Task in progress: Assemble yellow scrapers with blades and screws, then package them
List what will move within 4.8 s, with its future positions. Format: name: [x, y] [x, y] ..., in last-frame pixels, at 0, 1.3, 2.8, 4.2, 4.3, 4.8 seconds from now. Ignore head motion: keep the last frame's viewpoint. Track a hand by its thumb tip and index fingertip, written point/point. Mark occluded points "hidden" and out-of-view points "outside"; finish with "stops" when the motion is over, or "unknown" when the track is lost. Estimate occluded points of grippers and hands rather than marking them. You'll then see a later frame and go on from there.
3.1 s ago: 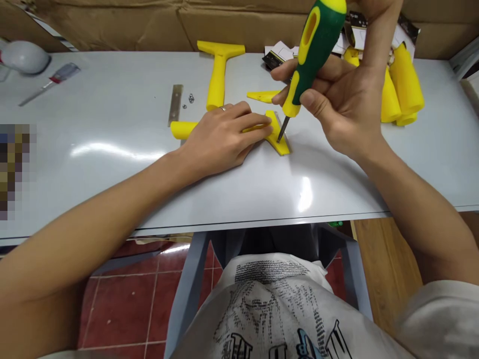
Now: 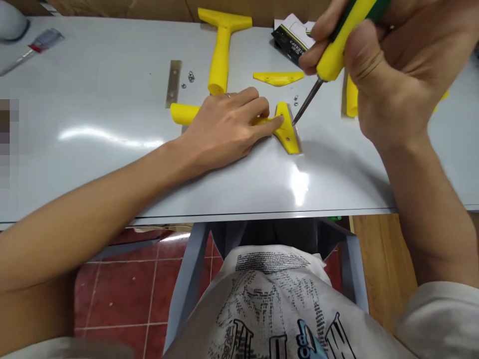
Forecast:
green and yellow screwdriver: hidden [319, 66] [316, 72] [364, 42] [344, 72] [326, 109]
yellow scraper with blade: [243, 122] [243, 120] [243, 118] [249, 124] [251, 124] [253, 122]
left hand: [266, 119]/[278, 121] [267, 121]/[281, 119] [269, 114]/[284, 121] [270, 132]/[277, 108] [273, 131]/[278, 105] [277, 127]/[280, 114]

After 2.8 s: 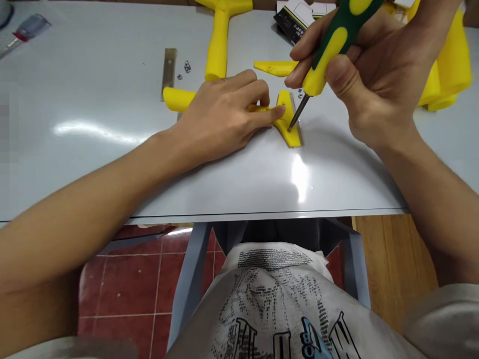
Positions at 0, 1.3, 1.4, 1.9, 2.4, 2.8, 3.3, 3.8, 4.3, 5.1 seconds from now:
green and yellow screwdriver: [329, 50] [383, 18] [357, 55] [334, 100] [345, 90] stops
yellow scraper with blade: [243, 111] [249, 118] [253, 118] [254, 115] [251, 108] [236, 82] [242, 95] [241, 98] [239, 101] [232, 101]
small metal nut: [300, 97] [300, 97] [300, 97] [300, 97] [300, 97] [300, 97] [305, 99] [310, 101] [303, 85] hidden
left hand: [272, 106]/[288, 114] [273, 126]/[279, 100] [276, 125]/[281, 97] [280, 121]/[284, 106] [282, 123]/[293, 106] [270, 103]/[270, 73] [279, 117]/[279, 90] [273, 111]/[270, 95] [271, 116]/[270, 96] [266, 107]/[266, 95]

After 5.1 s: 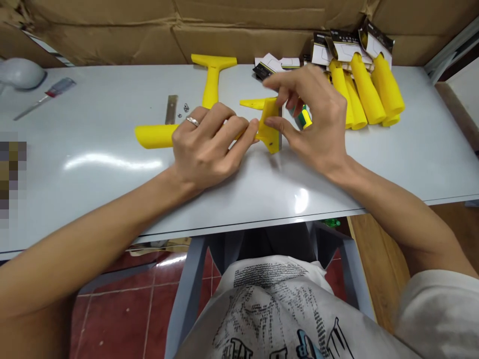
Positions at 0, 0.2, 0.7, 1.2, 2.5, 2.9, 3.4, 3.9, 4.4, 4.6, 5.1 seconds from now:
yellow scraper with blade: [221, 132] [219, 131] [224, 131] [218, 119] [217, 132] [220, 128] [222, 122] [224, 128] [222, 149] [229, 148] [234, 137]
small metal screw: hidden hidden hidden [277, 125] [248, 133] [251, 131] [256, 129] hidden hidden hidden hidden
left hand: [250, 133]/[250, 124] [255, 135]/[249, 128] [254, 142]/[260, 136] [243, 125]/[232, 130] [258, 142]/[238, 148] [266, 139]/[248, 140] [258, 140]/[254, 129] [256, 137]/[248, 130] [252, 150]/[254, 144] [258, 148]/[259, 145] [261, 143]/[271, 143]
right hand: [269, 112]/[258, 93] [259, 116]/[258, 101] [252, 120]/[263, 107] [286, 123]/[279, 133] [250, 124]/[252, 136] [251, 120]/[252, 130] [250, 120]/[257, 128] [245, 131]/[254, 111] [294, 114]/[292, 93] [291, 122]/[286, 92] unknown

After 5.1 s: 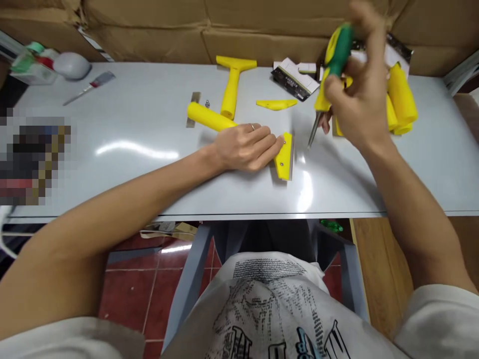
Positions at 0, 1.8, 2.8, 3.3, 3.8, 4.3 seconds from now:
left hand: [271, 143]/[280, 144] [274, 144]/[273, 150] [273, 150]/[277, 148] [273, 153]/[279, 147] [272, 146]/[277, 150] [273, 144]/[274, 143]

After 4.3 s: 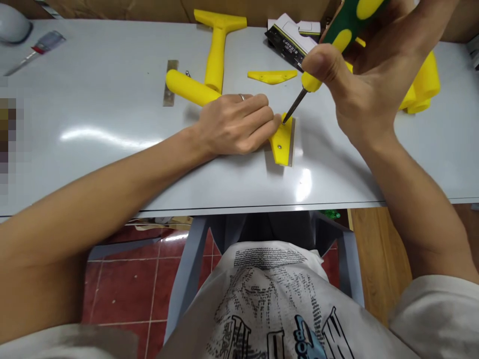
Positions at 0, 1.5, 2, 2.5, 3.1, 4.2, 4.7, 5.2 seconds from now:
green and yellow screwdriver: [333, 46] hidden [338, 27] outside [340, 22] [311, 49] hidden hidden
yellow scraper with blade: [236, 112] [240, 114] [240, 113] [243, 115] [248, 122] [250, 122] [273, 125] [261, 124]
left hand: [272, 125]/[273, 125] [273, 126]/[267, 132] [277, 127]/[267, 132] [268, 119]/[271, 124] [274, 142]/[281, 111] [260, 130]/[269, 125] [276, 135]/[287, 120] [259, 120]/[275, 123]

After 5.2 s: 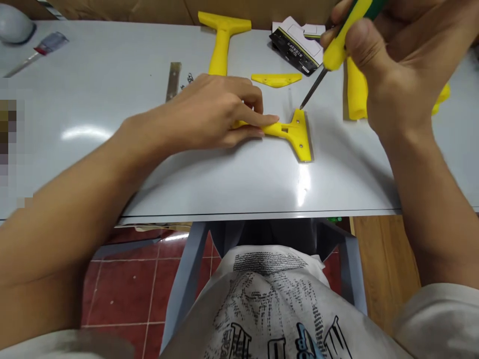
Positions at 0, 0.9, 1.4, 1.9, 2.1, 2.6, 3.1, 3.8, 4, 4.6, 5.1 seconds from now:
green and yellow screwdriver: hidden [332, 44] [344, 44] [341, 43] [340, 42] [337, 48] [332, 50] [340, 44] [338, 52] [346, 27] [338, 86]
yellow scraper with blade: [263, 128] [262, 127] [272, 135] [265, 127] [262, 125] [262, 126] [261, 125] [270, 131] [275, 139] [276, 140] [270, 135]
left hand: [262, 124]/[278, 126] [264, 129]/[275, 127] [274, 137]/[273, 135] [270, 132]/[274, 123] [266, 135]/[274, 124] [266, 124]/[274, 125] [267, 123]/[277, 125] [275, 136]/[279, 131] [275, 139]/[277, 134] [275, 139]/[276, 138] [267, 137]/[294, 120]

